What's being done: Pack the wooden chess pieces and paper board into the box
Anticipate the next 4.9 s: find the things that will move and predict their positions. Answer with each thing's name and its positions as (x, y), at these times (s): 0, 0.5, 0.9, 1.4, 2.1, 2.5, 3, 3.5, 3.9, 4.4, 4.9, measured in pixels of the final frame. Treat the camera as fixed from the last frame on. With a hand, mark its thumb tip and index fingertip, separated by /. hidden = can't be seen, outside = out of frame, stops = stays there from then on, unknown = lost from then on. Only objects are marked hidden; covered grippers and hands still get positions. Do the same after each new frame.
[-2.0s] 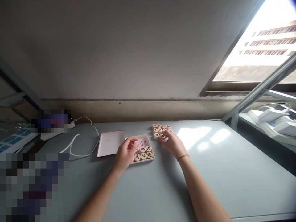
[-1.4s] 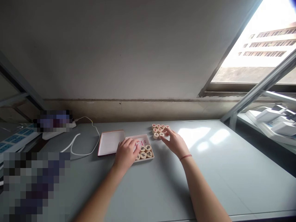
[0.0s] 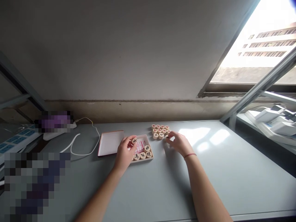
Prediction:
round wooden chess piece: (134, 141) (141, 145) (169, 136) (167, 136) stops
round wooden chess piece: hidden hidden hidden hidden hidden hidden (147, 142) (171, 139) (170, 139) (170, 139) hidden
round wooden chess piece: hidden hidden hidden hidden hidden hidden (142, 141) (136, 142) (142, 143) (174, 136) (172, 137)
left hand: (135, 143)/(136, 138) (142, 148)/(144, 140) (138, 147)/(142, 140) (136, 146)/(141, 142) (146, 148)/(145, 150) (146, 149)/(149, 148) (141, 142)/(143, 138) (137, 143)/(139, 135) (143, 147)/(144, 138) (144, 152)/(145, 147) (144, 162)/(147, 154)
right hand: (168, 139)/(169, 139) (141, 145)/(142, 143) (169, 139)/(169, 137) (167, 138)/(167, 137) (148, 140)/(147, 145) (150, 137)/(151, 145) (146, 143)/(144, 139) (173, 139)/(173, 139) (145, 145)/(144, 141) (172, 137)/(173, 134) (172, 139)/(172, 137)

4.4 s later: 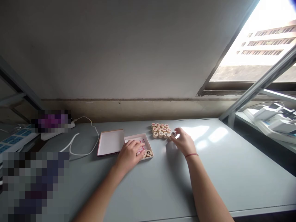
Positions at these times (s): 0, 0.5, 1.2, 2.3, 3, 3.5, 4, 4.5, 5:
round wooden chess piece: hidden hidden hidden (149, 139) (150, 142) (155, 144) (157, 143) (157, 143) hidden
round wooden chess piece: hidden hidden hidden (135, 139) (142, 146) (157, 139) stops
left hand: (144, 151)/(146, 146) (144, 160)/(147, 152) (132, 154)/(136, 152) (137, 141)/(135, 139) (144, 150)/(145, 144) (141, 149)/(143, 140) (140, 148)/(143, 147) (138, 148)/(141, 148) (136, 153)/(136, 155)
right hand: (172, 135)/(173, 132) (172, 137)/(172, 135) (146, 140)/(149, 148) (148, 144)/(145, 139) (146, 145)/(147, 145) (157, 143)/(155, 138) (157, 143)/(157, 141) (157, 142)/(157, 140) (147, 143)/(149, 149)

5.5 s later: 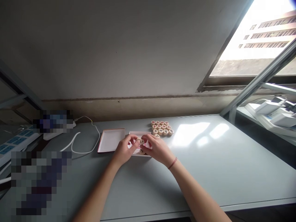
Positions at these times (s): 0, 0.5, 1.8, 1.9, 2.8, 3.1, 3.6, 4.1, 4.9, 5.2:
round wooden chess piece: (144, 141) (163, 139) (163, 140) (163, 140) hidden hidden hidden hidden hidden hidden
round wooden chess piece: (138, 141) (132, 136) (164, 136) stops
round wooden chess piece: hidden hidden hidden hidden hidden hidden (146, 140) (169, 139) stops
round wooden chess piece: hidden hidden hidden hidden hidden hidden (141, 140) (139, 141) (163, 131) (169, 136)
left hand: (138, 141)/(138, 141) (134, 137)/(132, 134) (141, 155)/(138, 155) (142, 155)/(139, 156) (145, 152)/(142, 150) (144, 153)/(143, 152) (143, 143)/(141, 142) (142, 142)/(141, 139) (147, 148)/(148, 137) (146, 147)/(148, 140)
right hand: (143, 146)/(142, 140) (163, 141)/(167, 144) (164, 140)/(165, 138) (164, 140)/(165, 139) (150, 140)/(151, 145) (147, 142)/(150, 148) (147, 144)/(145, 139) (170, 141)/(171, 141) (159, 134)/(159, 131) (169, 139)/(171, 139)

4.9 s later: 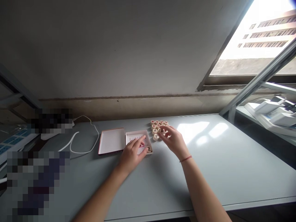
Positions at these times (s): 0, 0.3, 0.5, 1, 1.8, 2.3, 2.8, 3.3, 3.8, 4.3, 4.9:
round wooden chess piece: (162, 131) (168, 135) stops
round wooden chess piece: hidden hidden hidden hidden hidden (148, 142) (162, 140) (174, 138) stops
round wooden chess piece: hidden hidden hidden hidden hidden (143, 141) (140, 138) (143, 141) (146, 143) (177, 132) (174, 136)
left hand: (147, 148)/(147, 137) (145, 147)/(147, 140) (145, 147)/(147, 140) (144, 147)/(147, 141) (148, 152)/(146, 152) (144, 143)/(143, 141) (141, 141)/(139, 137) (143, 143)/(142, 139) (144, 144)/(145, 141) (143, 145)/(145, 143) (144, 152)/(143, 152)
right hand: (159, 134)/(159, 130) (168, 138)/(170, 138) (168, 139)/(169, 138) (168, 139)/(169, 137) (146, 141)/(148, 149) (145, 145)/(143, 142) (179, 134)/(175, 129) (175, 137)/(172, 135) (145, 148)/(140, 141) (175, 134)/(175, 130) (173, 139)/(174, 137)

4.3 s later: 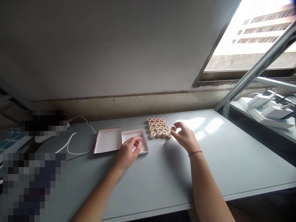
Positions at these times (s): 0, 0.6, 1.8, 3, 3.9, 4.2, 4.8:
white box base: (136, 142) (136, 142) (132, 145) (136, 136) stops
folded paper chess board: (137, 144) (137, 144) (130, 139) (161, 152) (166, 148) stops
round wooden chess piece: (173, 129) (170, 133) stops
left hand: (140, 144)/(142, 141) (141, 151)/(140, 150) (128, 156)/(130, 158) (132, 147)/(131, 148) (134, 156)/(133, 161) (133, 155)/(132, 162) (134, 156)/(131, 163)
right hand: (172, 131)/(171, 127) (169, 136)/(170, 134) (137, 139)/(137, 140) (154, 150)/(153, 149) (139, 154)/(141, 157) stops

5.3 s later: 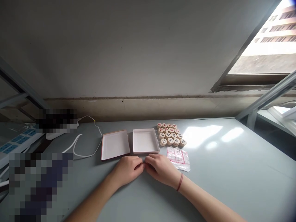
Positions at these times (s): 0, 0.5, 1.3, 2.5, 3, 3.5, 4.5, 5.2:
white box base: (146, 141) (146, 141) (146, 141) (144, 153) (145, 153) (144, 153) (145, 157) (145, 157)
folded paper chess board: (178, 158) (178, 158) (173, 157) (142, 154) (142, 155) (141, 154) (140, 159) (140, 159)
round wooden chess piece: (160, 125) (160, 125) (160, 125) (160, 125) (160, 125) (160, 125) (157, 125) (138, 142)
left hand: (142, 164)/(139, 172) (142, 165)/(138, 172) (139, 155)/(141, 152) (128, 147)/(130, 140) (132, 140)/(135, 139) (133, 139)/(135, 137) (133, 143)/(136, 139) (136, 150)/(139, 142)
right hand: (148, 164)/(150, 169) (148, 165)/(150, 169) (183, 166)/(180, 164) (142, 157)/(143, 155) (143, 156)/(141, 154) (144, 153)/(141, 150) (158, 126)/(156, 126) (141, 145)/(137, 143)

